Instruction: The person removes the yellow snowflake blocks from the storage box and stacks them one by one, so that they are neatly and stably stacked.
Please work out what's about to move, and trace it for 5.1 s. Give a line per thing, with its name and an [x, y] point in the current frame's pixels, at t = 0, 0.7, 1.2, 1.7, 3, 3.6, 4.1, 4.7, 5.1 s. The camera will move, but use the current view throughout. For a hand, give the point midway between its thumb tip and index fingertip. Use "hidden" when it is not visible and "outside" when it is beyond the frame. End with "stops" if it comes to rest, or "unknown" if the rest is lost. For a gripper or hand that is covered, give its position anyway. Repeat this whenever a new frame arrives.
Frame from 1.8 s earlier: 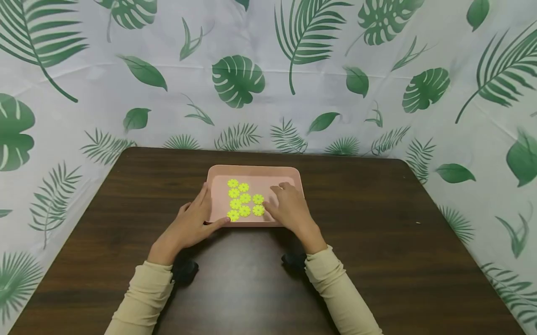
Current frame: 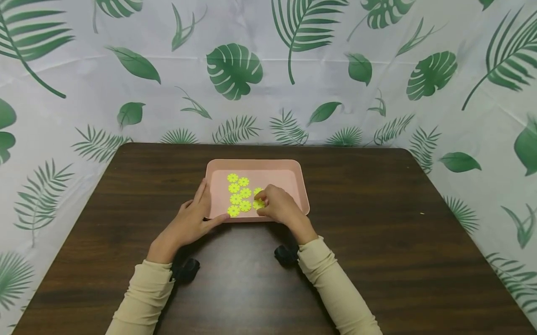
yellow snowflake block: [258, 204] [259, 205] [262, 204] [265, 201] [326, 176] [341, 188] [342, 192] stops
right hand: [259, 205] [259, 207] [264, 209] [266, 205] [327, 177] [343, 189] [343, 194] [344, 194] [345, 186]

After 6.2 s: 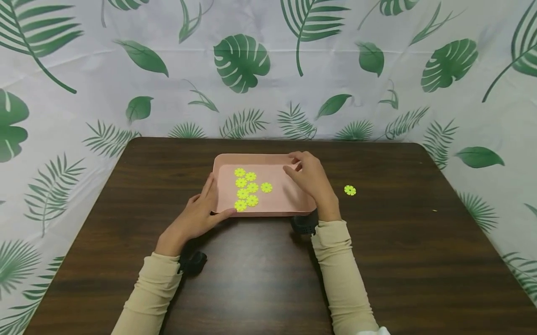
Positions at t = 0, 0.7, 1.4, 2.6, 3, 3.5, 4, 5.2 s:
yellow snowflake block: [267, 187] [266, 187] [265, 186] [276, 179] [288, 173] [307, 171] [324, 171] [354, 185]
right hand: [289, 163] [269, 191] [266, 188] [276, 182] [289, 176] [309, 174] [326, 172] [355, 186]

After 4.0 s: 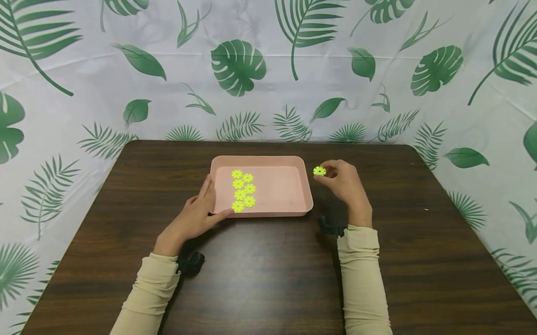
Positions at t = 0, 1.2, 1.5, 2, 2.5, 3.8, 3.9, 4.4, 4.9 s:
yellow snowflake block: [320, 171] [348, 185] [346, 188] stops
right hand: [321, 173] [350, 186] [349, 189] [348, 189] [347, 190] [339, 165] [332, 162] [290, 164] [256, 186]

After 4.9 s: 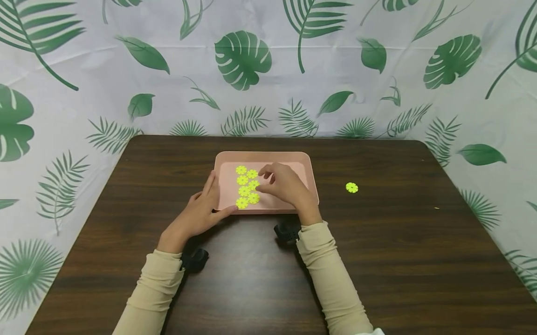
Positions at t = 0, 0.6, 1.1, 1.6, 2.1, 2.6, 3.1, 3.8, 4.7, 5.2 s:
yellow snowflake block: [253, 198] [253, 198] [253, 198] [253, 198] [255, 197] [255, 196] [262, 190] [288, 177] [325, 171] [345, 173]
right hand: [261, 183] [255, 199] [254, 199] [254, 200] [256, 199] [256, 199] [263, 193] [288, 179] [327, 172] [347, 174]

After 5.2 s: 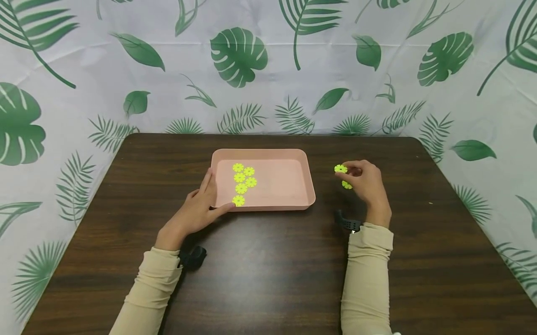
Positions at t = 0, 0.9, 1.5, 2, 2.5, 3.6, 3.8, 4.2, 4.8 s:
yellow snowflake block: [341, 168] [353, 178] [348, 181] stops
right hand: [343, 170] [355, 179] [350, 182] [351, 183] [356, 168] [285, 148] [268, 155] [247, 180] [241, 198]

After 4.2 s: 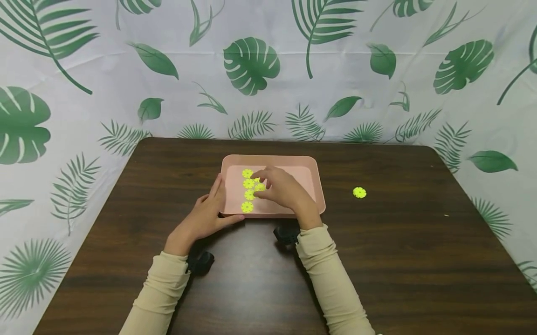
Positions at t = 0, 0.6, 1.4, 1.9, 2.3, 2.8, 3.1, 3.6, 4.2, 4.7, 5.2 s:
yellow snowflake block: [248, 207] [248, 207] [247, 206] [246, 208] [244, 210] [253, 195] [280, 178] [331, 171] [361, 173] [367, 184] [361, 190]
right hand: [256, 187] [250, 205] [249, 207] [248, 208] [247, 209] [259, 196] [282, 182] [334, 173] [364, 175] [370, 186] [365, 191]

